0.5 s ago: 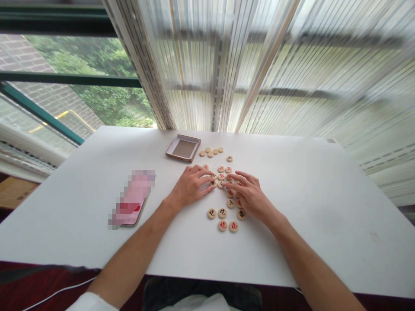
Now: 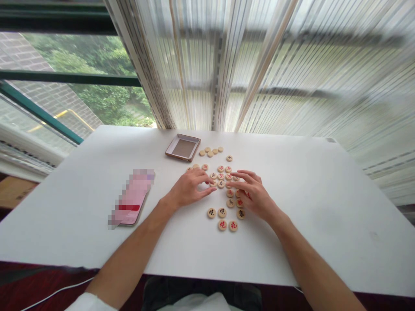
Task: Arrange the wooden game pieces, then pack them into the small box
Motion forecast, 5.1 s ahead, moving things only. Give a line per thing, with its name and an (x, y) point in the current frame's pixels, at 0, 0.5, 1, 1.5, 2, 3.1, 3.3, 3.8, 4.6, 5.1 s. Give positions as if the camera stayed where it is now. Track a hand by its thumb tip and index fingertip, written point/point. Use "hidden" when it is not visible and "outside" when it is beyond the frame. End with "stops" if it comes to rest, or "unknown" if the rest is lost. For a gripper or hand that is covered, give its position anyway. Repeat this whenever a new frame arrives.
round wooden game piece with red character: (220, 149) (220, 149) (220, 149) (220, 149) (220, 149) (220, 149) (220, 149) (220, 150) (221, 161) (221, 173)
left hand: (215, 189)/(213, 186) (215, 213)/(206, 205) (214, 212)/(206, 204) (224, 225)/(210, 213) (219, 215)/(206, 205) (198, 149)/(199, 154) (206, 140)/(206, 140) (222, 154)/(224, 144) (225, 151)/(227, 148) (222, 179)/(226, 174)
right hand: (240, 188)/(226, 186) (223, 210)/(227, 204) (228, 208)/(230, 201) (233, 223)/(230, 199) (235, 212)/(235, 196) (255, 168)/(254, 167) (261, 164)/(258, 166) (259, 164)/(256, 166) (260, 164)/(257, 166) (239, 184)/(235, 176)

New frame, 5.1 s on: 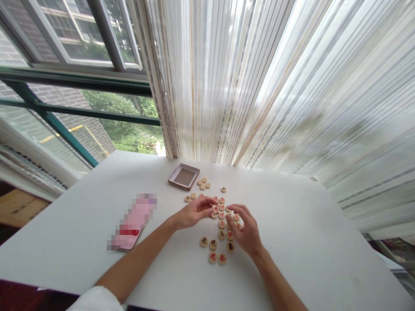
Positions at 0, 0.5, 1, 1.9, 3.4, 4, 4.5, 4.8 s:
round wooden game piece with red character: (215, 205) (217, 222) (218, 221) (211, 210) (218, 225) (212, 216) (210, 213) (214, 219)
left hand: (214, 211)/(219, 206) (214, 220)/(221, 218) (216, 219)/(221, 217) (210, 215)/(212, 209) (218, 232)/(219, 221) (213, 223)/(212, 212) (211, 218)/(209, 209) (216, 226)/(214, 215)
right hand: (230, 217)/(227, 208) (219, 227)/(215, 215) (219, 225)/(216, 214) (224, 220)/(225, 211) (219, 226)/(218, 223) (233, 213)/(230, 210) (251, 203)/(249, 200) (228, 222)/(223, 216)

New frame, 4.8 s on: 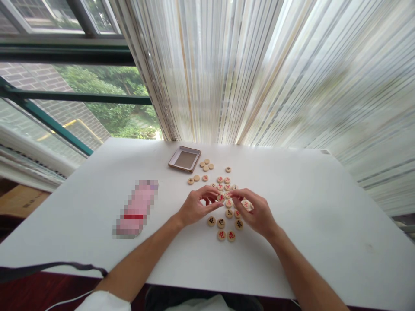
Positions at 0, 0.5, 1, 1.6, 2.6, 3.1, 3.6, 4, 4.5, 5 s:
round wooden game piece with red character: (220, 199) (224, 209) (218, 198) (221, 199) (216, 192) (217, 190) (224, 201) stops
left hand: (223, 205)/(220, 195) (227, 215)/(228, 207) (221, 205)/(217, 195) (224, 206)/(220, 197) (216, 193)/(215, 188) (216, 191)/(219, 185) (223, 206)/(228, 197) (224, 211)/(230, 201) (220, 204)/(223, 193) (222, 206)/(223, 196)
right hand: (236, 200)/(230, 195) (225, 206)/(228, 206) (240, 193)/(237, 191) (229, 206)/(224, 198) (250, 188)/(246, 184) (241, 192)/(237, 190) (229, 203)/(228, 199) (227, 204)/(229, 203) (234, 198)/(229, 194) (227, 204)/(224, 197)

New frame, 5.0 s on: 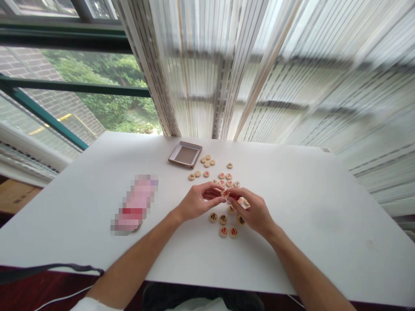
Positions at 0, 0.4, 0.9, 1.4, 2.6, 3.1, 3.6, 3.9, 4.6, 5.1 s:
left hand: (225, 201)/(225, 191) (226, 197)/(223, 195) (226, 199)/(228, 190) (221, 202)/(222, 195) (221, 204)/(222, 204) (220, 202)/(221, 202) (217, 195)/(220, 191) (204, 175)/(206, 171) (222, 205)/(225, 205) (221, 195)/(225, 191)
right hand: (230, 200)/(227, 193) (227, 202)/(224, 196) (231, 198)/(226, 191) (235, 194)/(232, 188) (248, 183)/(244, 181) (255, 174)/(252, 175) stops

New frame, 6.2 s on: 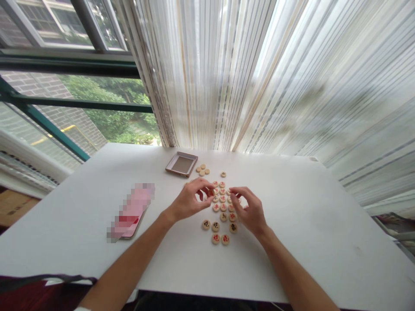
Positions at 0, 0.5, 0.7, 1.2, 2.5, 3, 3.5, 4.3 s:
round wooden game piece with red character: (213, 192) (217, 204) (219, 200) (218, 202) (219, 198) (218, 207) (214, 200) (218, 203)
left hand: (213, 197)/(217, 189) (219, 210)/(224, 203) (219, 207)/(221, 198) (217, 202)/(218, 199) (218, 204)/(220, 196) (219, 212)/(223, 204) (212, 206)/(214, 196) (218, 209)/(220, 203)
right hand: (233, 196)/(230, 191) (222, 205)/(223, 202) (221, 205)/(223, 197) (221, 208)/(218, 199) (222, 204)/(220, 198) (220, 207)/(222, 206) (225, 202)/(221, 200) (221, 206)/(221, 204)

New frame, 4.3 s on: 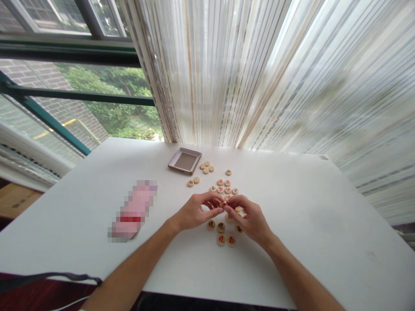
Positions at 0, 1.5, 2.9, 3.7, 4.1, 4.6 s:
round wooden game piece with red character: (224, 204) (216, 191) (220, 200) (224, 201) stops
left hand: (225, 211)/(226, 204) (216, 196)/(216, 188) (220, 207)/(221, 196) (223, 205)/(227, 198) (226, 206)/(225, 203) (221, 199)/(227, 198)
right hand: (227, 207)/(227, 205) (237, 198)/(235, 190) (235, 199)/(232, 198) (229, 207)/(225, 201) (226, 210)/(222, 204) (228, 208)/(224, 201)

